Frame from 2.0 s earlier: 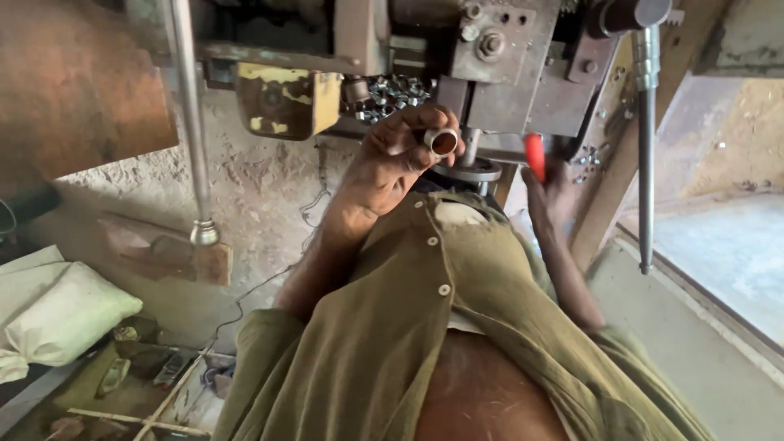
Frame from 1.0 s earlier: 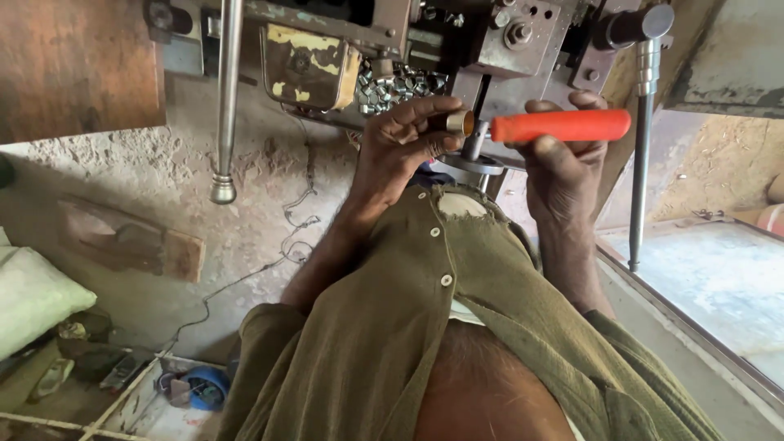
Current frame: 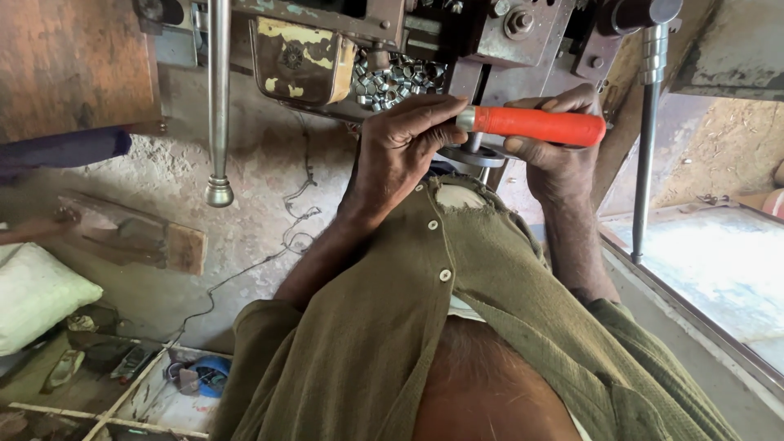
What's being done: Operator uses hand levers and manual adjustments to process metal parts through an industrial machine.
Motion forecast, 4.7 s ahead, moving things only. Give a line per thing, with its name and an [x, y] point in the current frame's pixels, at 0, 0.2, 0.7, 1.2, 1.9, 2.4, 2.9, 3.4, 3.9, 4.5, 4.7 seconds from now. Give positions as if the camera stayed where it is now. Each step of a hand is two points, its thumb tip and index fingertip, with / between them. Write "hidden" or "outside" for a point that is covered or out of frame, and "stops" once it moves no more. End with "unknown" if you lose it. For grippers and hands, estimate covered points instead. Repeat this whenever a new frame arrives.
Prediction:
small metal ring: [466, 119] [466, 119] [472, 127] [474, 130] [447, 125] [440, 120] [441, 114] [444, 122] [447, 126] [480, 174] [479, 181]
red plastic tool handle: [538, 125] [540, 125] [518, 125] [537, 126] [559, 127] [535, 127] [520, 132] [508, 139] [510, 144] [504, 185] [502, 195]
left hand: [457, 130]/[464, 104] [454, 130]/[463, 102] [484, 155]/[473, 97] [486, 150]/[479, 114] [452, 145]/[446, 104] [430, 134]/[443, 109] [424, 127]/[441, 96] [443, 139]/[441, 104] [443, 135]/[449, 111] [482, 190]/[484, 163] [481, 200]/[480, 180]
right hand: [513, 143]/[552, 107] [519, 143]/[555, 107] [518, 142]/[530, 112] [531, 136]/[551, 107] [569, 137]/[577, 117] [540, 146]/[565, 118] [520, 149]/[544, 124] [503, 165]/[530, 141] [502, 166]/[523, 146] [487, 204]/[499, 173] [488, 212]/[493, 191]

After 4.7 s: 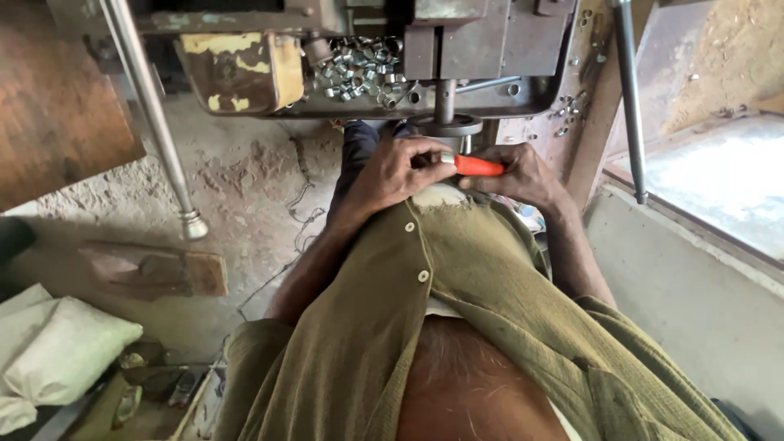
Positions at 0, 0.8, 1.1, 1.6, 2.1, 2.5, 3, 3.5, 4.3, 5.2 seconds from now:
small metal ring: [447, 158] [400, 97] [408, 80] hidden hidden hidden hidden hidden hidden hidden
long steel lever with knob: [152, 116] [152, 116] [152, 116] [152, 116] [173, 101] [116, 84] [100, 35] [86, 20] [74, 22] [69, 33]
metal handwheel: [445, 125] [445, 125] [445, 125] [445, 125] [445, 125] [447, 133] [459, 152] [465, 151] [459, 150] [456, 149]
left hand: [453, 176]/[450, 156] [404, 102]/[395, 91] [389, 97]/[353, 74] [160, 190]/[166, 177] [204, 153]/[132, 124] [8, 204]/[6, 165] outside outside outside outside
right hand: [467, 187]/[471, 164] [518, 107]/[531, 96] [500, 148]/[502, 141] [573, 29]/[562, 24] [495, 110]/[510, 111] [474, 159]/[486, 146] [465, 145]/[462, 149] [410, 155]/[411, 172] [447, 174]/[438, 181] [492, 150]/[464, 157]

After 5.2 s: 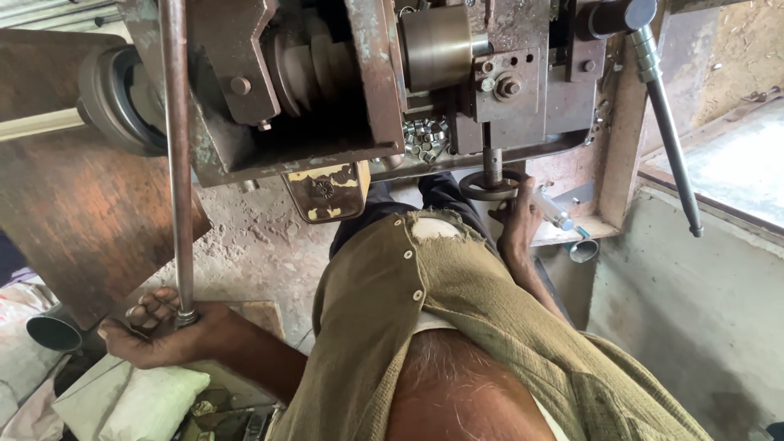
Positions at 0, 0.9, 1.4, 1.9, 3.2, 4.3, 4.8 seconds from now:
left hand: [116, 345]/[106, 316] [105, 343]/[112, 313] [114, 338]/[108, 314] [158, 300]/[124, 316] [125, 339]/[103, 311] [147, 320]/[124, 312] [155, 291]/[110, 323]
right hand: [528, 182]/[502, 189] [552, 172]/[518, 200] [470, 186]/[474, 200] [491, 188]/[475, 182] [552, 176]/[518, 200] [465, 193]/[456, 192] [508, 192]/[496, 194]

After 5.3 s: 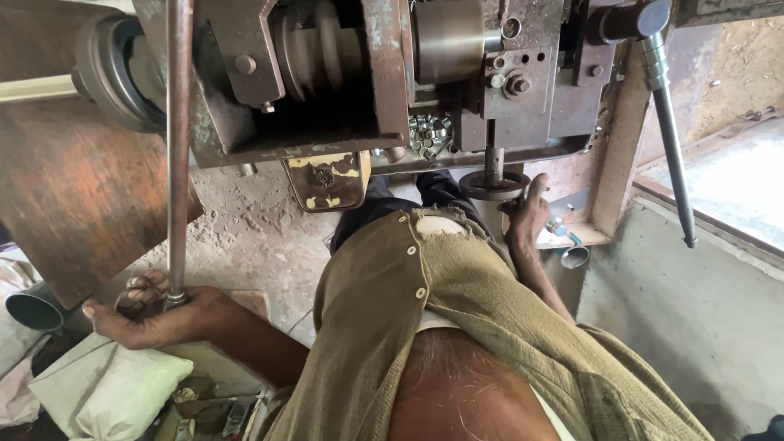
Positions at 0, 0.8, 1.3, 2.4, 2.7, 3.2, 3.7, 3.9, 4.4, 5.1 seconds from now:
left hand: [131, 294]/[92, 308] [110, 327]/[90, 295] [126, 327]/[111, 301] [105, 328]/[85, 296] [101, 326]/[85, 294] [103, 325]/[86, 290] [130, 325]/[108, 302] [133, 276]/[85, 315] [125, 295]/[84, 307] [122, 316]/[95, 302]
right hand: [543, 179]/[513, 187] [459, 187]/[461, 191] [469, 189]/[469, 192] [546, 178]/[507, 188] [551, 175]/[512, 191] [497, 184]/[490, 192] [481, 187]/[466, 180] [472, 206]/[467, 197] [494, 192]/[486, 199] [550, 175]/[513, 188]

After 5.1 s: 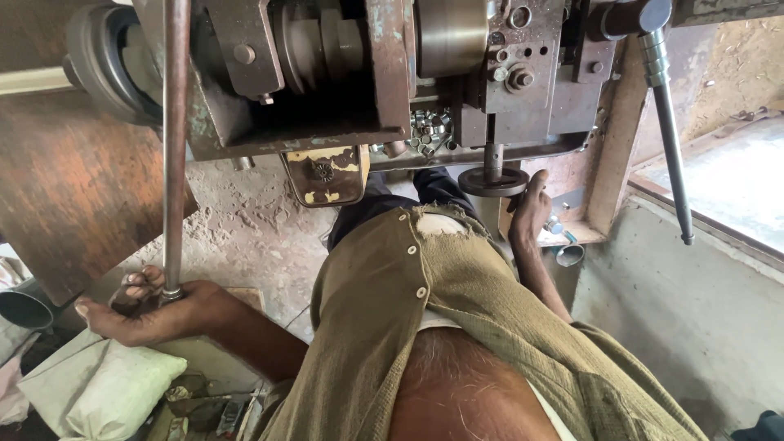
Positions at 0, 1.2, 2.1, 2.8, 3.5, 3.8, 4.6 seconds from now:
left hand: [119, 311]/[91, 297] [139, 269]/[96, 299] [100, 318]/[83, 287] [131, 289]/[92, 303] [134, 272]/[83, 304] [135, 273]/[92, 306] [106, 321]/[91, 289]
right hand: [552, 175]/[514, 187] [501, 199]/[491, 197] [553, 172]/[515, 192] [513, 204]/[495, 210] [518, 198]/[510, 197] [487, 195]/[477, 192] [535, 181]/[505, 189]

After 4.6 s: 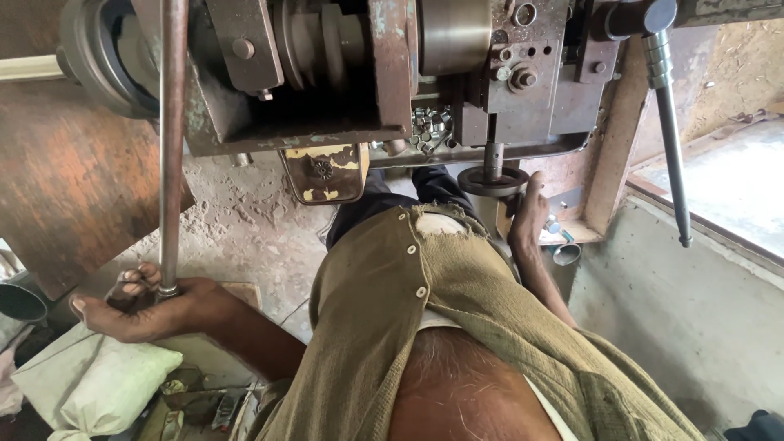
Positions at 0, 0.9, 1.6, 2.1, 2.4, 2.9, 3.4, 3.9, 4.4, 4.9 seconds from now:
left hand: [99, 316]/[83, 284] [114, 298]/[67, 316] [130, 273]/[81, 313] [111, 298]/[75, 302] [125, 289]/[80, 306] [126, 289]/[85, 301] [121, 282]/[75, 298] [98, 320]/[82, 292] [88, 326]/[65, 298] [114, 293]/[77, 293]
right hand: [534, 177]/[504, 185] [463, 188]/[465, 185] [516, 187]/[498, 185] [555, 175]/[512, 187] [480, 186]/[476, 195] [461, 198]/[460, 194] [488, 208]/[481, 201] [530, 185]/[501, 186] [554, 177]/[512, 191] [470, 190]/[464, 179]

